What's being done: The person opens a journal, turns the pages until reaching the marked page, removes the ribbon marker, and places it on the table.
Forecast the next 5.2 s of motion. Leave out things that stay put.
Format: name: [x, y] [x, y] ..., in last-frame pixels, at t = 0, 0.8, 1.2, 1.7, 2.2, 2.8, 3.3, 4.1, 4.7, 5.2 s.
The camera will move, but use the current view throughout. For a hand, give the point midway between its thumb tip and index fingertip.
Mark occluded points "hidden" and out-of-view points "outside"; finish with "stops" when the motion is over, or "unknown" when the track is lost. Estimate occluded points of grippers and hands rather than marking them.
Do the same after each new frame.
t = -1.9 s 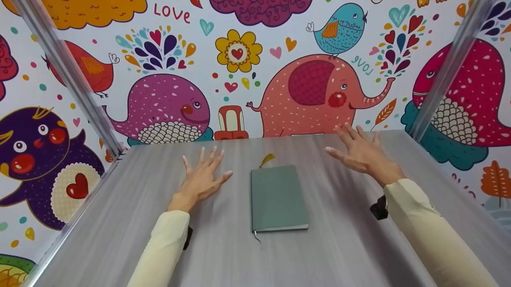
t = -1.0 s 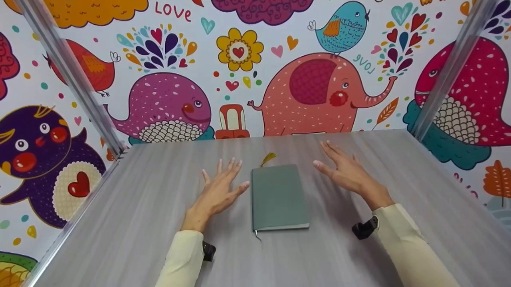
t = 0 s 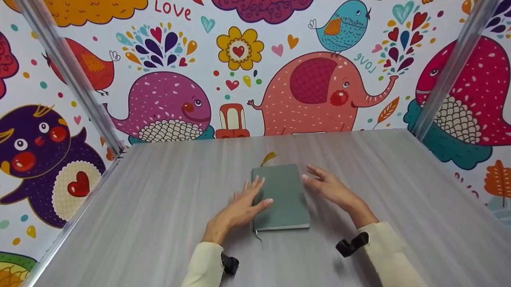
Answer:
left hand: [268, 193] [277, 201] [283, 206] [288, 210] [288, 211] unknown
right hand: [304, 174] [301, 184] [300, 188] [299, 189] [300, 189] [303, 187] [304, 187] [302, 193] [301, 187] [302, 185]

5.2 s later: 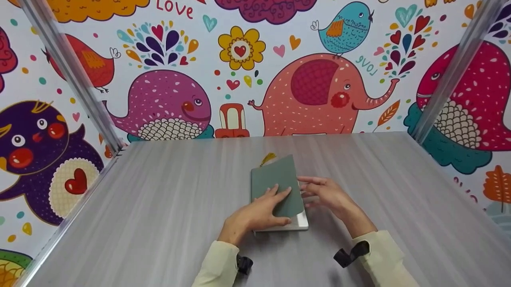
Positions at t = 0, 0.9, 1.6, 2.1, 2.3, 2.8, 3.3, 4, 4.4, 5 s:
green journal: [278, 195] [276, 195] [275, 197] [274, 197] [274, 197] [270, 198] [264, 198] [257, 198] [254, 198] [252, 199]
left hand: [291, 208] [283, 197] [276, 196] [271, 194] [267, 193] [251, 192] [235, 191] [228, 194] [238, 201] [261, 212]
right hand: [301, 186] [292, 189] [286, 206] [287, 213] stops

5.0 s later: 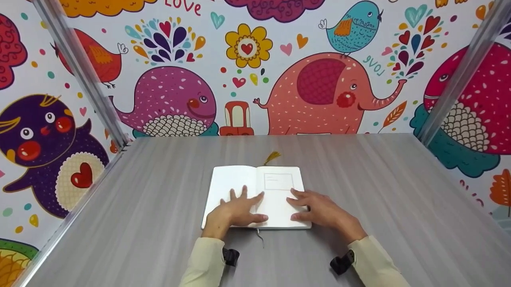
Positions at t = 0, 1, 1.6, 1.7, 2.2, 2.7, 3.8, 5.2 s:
right hand: [290, 211] [289, 211] [285, 219] [285, 221] stops

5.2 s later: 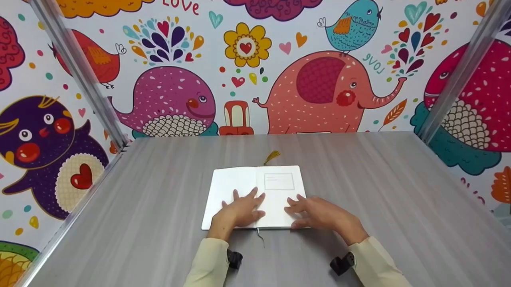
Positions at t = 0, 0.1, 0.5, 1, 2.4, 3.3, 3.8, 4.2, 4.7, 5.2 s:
right hand: [288, 221] [288, 221] [287, 219] [293, 213] [302, 193] [302, 193] [300, 188] [296, 184] [282, 184] [266, 195]

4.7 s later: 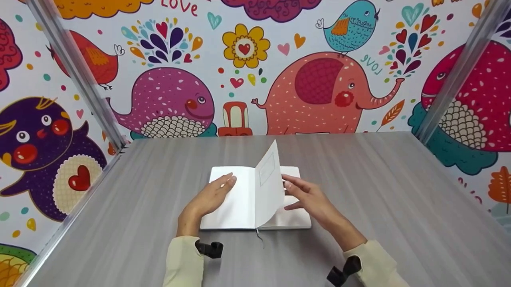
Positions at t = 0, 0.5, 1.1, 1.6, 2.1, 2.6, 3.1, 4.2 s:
left hand: [234, 180] [231, 179] [221, 173] [215, 171] [220, 180] [216, 195] [217, 194] [236, 195]
right hand: [282, 184] [266, 196] [255, 210] [250, 226] [249, 234] unknown

